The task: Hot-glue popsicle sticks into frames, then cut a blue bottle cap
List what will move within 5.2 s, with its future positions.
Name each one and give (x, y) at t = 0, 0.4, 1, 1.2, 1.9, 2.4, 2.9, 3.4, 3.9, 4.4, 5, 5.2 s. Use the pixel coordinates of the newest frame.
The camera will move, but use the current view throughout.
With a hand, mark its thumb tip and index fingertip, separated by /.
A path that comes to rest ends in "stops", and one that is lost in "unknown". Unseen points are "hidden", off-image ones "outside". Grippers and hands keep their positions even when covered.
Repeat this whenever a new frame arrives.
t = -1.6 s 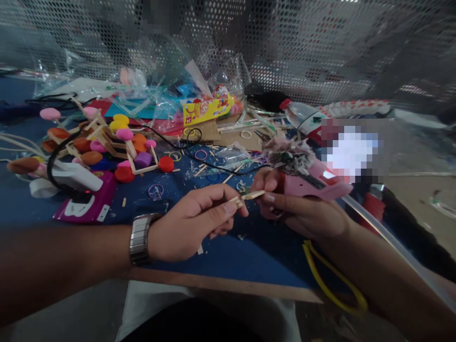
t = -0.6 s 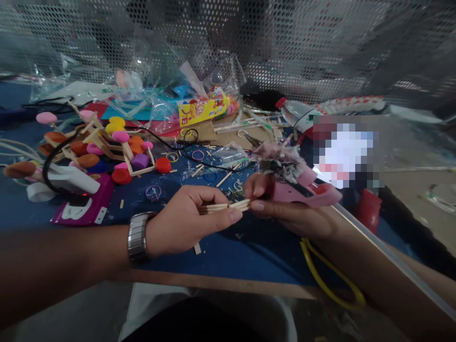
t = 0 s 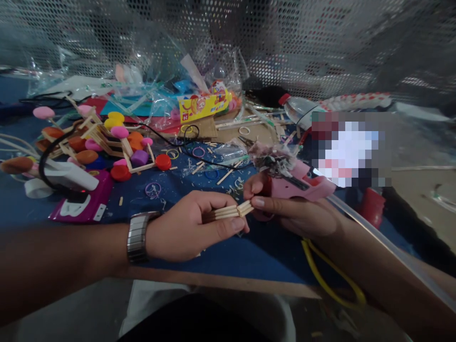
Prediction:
pink hot glue gun: (291, 179) (287, 180) (285, 187) (284, 188) (286, 192) (297, 185) (290, 199) (284, 175) (286, 174) (281, 176) (278, 178) (292, 170)
glued popsicle stick panel: (222, 214) (222, 215) (222, 218) (222, 219) (218, 202) (219, 199) (218, 195) (207, 183) (229, 202) (230, 206) (233, 208) (227, 193)
glued popsicle stick panel: (245, 207) (244, 208) (243, 212) (242, 213) (242, 207) (260, 198) (257, 223) (241, 191) (245, 198) (245, 203) (245, 204) (259, 188)
left hand: (256, 224)/(244, 234) (250, 221)/(247, 237) (253, 233)/(240, 242) (248, 230)/(240, 242) (254, 215)/(230, 219) (246, 203)/(233, 210) (259, 207)/(227, 214) (237, 189)/(221, 197) (234, 200)/(232, 227) (238, 205)/(239, 231) (240, 206)/(241, 231) (237, 194)/(239, 216)
right hand: (251, 201)/(254, 195) (247, 202)/(254, 195) (244, 207)/(247, 201) (243, 208)/(248, 203) (240, 228)/(248, 209) (252, 208)/(254, 204) (256, 222)/(248, 185) (250, 193)/(247, 188) (252, 189)/(250, 188) (247, 194)/(247, 194) (246, 195)/(245, 193) (262, 182)/(255, 181)

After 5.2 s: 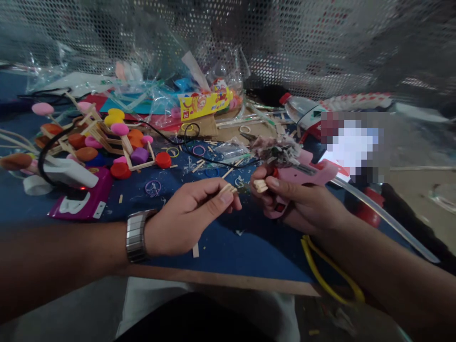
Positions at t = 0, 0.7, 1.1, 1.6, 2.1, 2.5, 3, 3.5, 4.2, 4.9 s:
pink hot glue gun: (294, 168) (311, 165) (305, 165) (303, 166) (300, 170) (310, 165) (310, 166) (307, 168) (303, 169) (314, 167)
glued popsicle stick panel: (228, 191) (240, 185) (241, 187) (241, 189) (242, 191) (241, 187) (240, 189) (238, 190) (237, 202) (229, 184)
glued popsicle stick panel: (260, 186) (265, 183) (262, 183) (261, 186) (262, 189) (267, 175) (261, 182) (262, 188) (257, 187) (265, 188)
left hand: (238, 192)/(240, 214) (242, 182)/(229, 186) (241, 186)/(231, 189) (238, 189)/(231, 190) (241, 192)/(232, 194) (240, 188)/(229, 191) (243, 191)/(228, 192) (245, 192)/(230, 192) (247, 205)/(241, 207) (236, 181)/(221, 187)
right hand: (264, 180)/(256, 179) (278, 174)/(265, 174) (271, 175)/(261, 175) (270, 178)/(261, 176) (265, 181)/(254, 181) (276, 176)/(269, 183) (266, 185)/(273, 183) (267, 192)/(274, 190) (266, 193)/(272, 190) (274, 192)/(280, 185)

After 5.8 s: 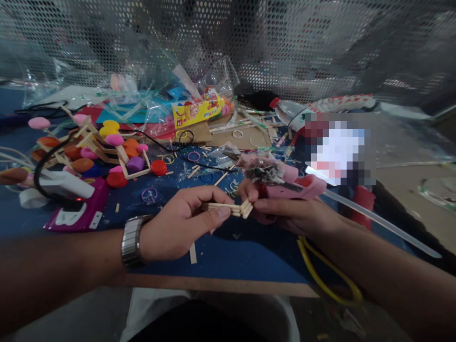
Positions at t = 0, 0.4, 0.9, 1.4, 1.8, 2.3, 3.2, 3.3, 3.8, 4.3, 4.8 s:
pink hot glue gun: (281, 182) (279, 182) (278, 181) (277, 180) (276, 181) (273, 181) (274, 181) (274, 181) (290, 178) (297, 178) (302, 174)
glued popsicle stick panel: (226, 208) (222, 208) (223, 209) (223, 210) (223, 210) (221, 210) (219, 209) (218, 209) (216, 203) stops
glued popsicle stick panel: (247, 208) (244, 208) (244, 209) (245, 209) (245, 210) (244, 209) (242, 208) (242, 208) (250, 200) (259, 202) (267, 194)
left hand: (235, 209)/(231, 217) (238, 208)/(228, 216) (243, 213)/(231, 220) (248, 218)/(232, 220) (251, 216)/(231, 221) (245, 213)/(231, 220) (244, 219)/(228, 223) (243, 217)/(228, 222) (239, 211)/(225, 215) stops
right hand: (252, 205)/(251, 199) (247, 204)/(249, 199) (247, 204)/(251, 198) (245, 203)/(249, 199) (244, 204)/(249, 197) (243, 204)/(247, 197) (241, 207)/(242, 199) (241, 206)/(241, 195) (253, 199)/(247, 190) (259, 212)/(260, 195) (270, 194)/(268, 190)

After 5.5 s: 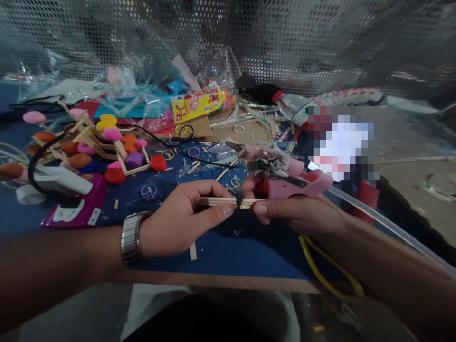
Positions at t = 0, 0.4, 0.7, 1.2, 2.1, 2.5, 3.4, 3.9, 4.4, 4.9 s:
pink hot glue gun: (285, 177) (286, 178) (286, 180) (292, 178) (298, 181) (296, 183) (298, 172) (287, 177) (287, 179) (304, 169)
glued popsicle stick panel: (217, 201) (221, 206) (222, 209) (223, 205) (226, 208) (226, 212) (226, 208) (225, 209) (227, 209) (214, 195)
glued popsicle stick panel: (251, 203) (246, 208) (245, 210) (250, 199) (248, 206) (248, 211) (259, 196) (249, 204) (248, 207) (252, 203)
left hand: (240, 206)/(230, 212) (253, 217)/(233, 218) (251, 217)/(233, 222) (244, 208)/(233, 219) (243, 213)/(245, 224) (244, 215)/(245, 228) (242, 211)/(243, 224) (242, 213)/(244, 227) (243, 213)/(245, 228) (234, 196)/(231, 212)
right hand: (249, 207)/(243, 190) (247, 206)/(246, 198) (244, 207)/(246, 197) (253, 199)/(249, 198) (252, 214)/(262, 208) (247, 219)/(260, 212) (260, 197)/(260, 190) (250, 205)/(250, 195) (250, 208)/(248, 197) (266, 202)/(269, 195)

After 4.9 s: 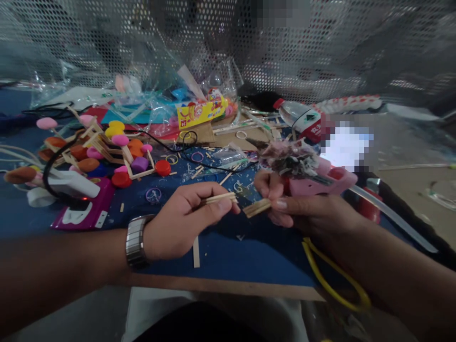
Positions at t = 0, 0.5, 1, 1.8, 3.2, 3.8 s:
pink hot glue gun: (308, 175) (299, 193) (293, 200) (294, 198) (296, 201) (297, 200)
glued popsicle stick panel: (219, 199) (210, 184) (215, 195) stops
glued popsicle stick panel: (257, 207) (262, 228) (253, 228) (250, 218) stops
left hand: (239, 200)/(236, 216) (215, 187)/(213, 204) (219, 197)/(215, 216) stops
right hand: (271, 206)/(274, 200) (274, 227)/(248, 190) (271, 232)/(254, 197) (271, 227)/(256, 189) (269, 230)/(244, 200) (269, 229)/(242, 195)

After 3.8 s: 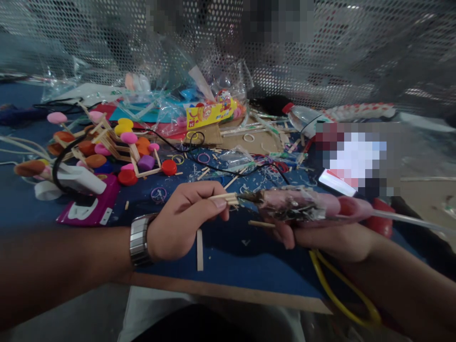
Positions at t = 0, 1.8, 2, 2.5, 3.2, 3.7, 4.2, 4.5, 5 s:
pink hot glue gun: (310, 207) hidden (308, 207) (321, 175) (303, 180) (320, 174) (305, 179) (300, 180) (302, 181)
glued popsicle stick panel: (225, 199) (223, 195) (223, 194) (222, 192) (260, 271) (234, 199) (243, 213) stops
glued popsicle stick panel: (261, 224) hidden (261, 227) (270, 187) (254, 189) (265, 196) (264, 212) stops
left hand: (228, 201)/(223, 221) (226, 198)/(224, 217) (224, 196)/(223, 215) (234, 204)/(214, 218) (247, 267)/(246, 265) (230, 194)/(215, 221) (239, 204)/(219, 231) (241, 205)/(223, 230) (241, 212)/(222, 234)

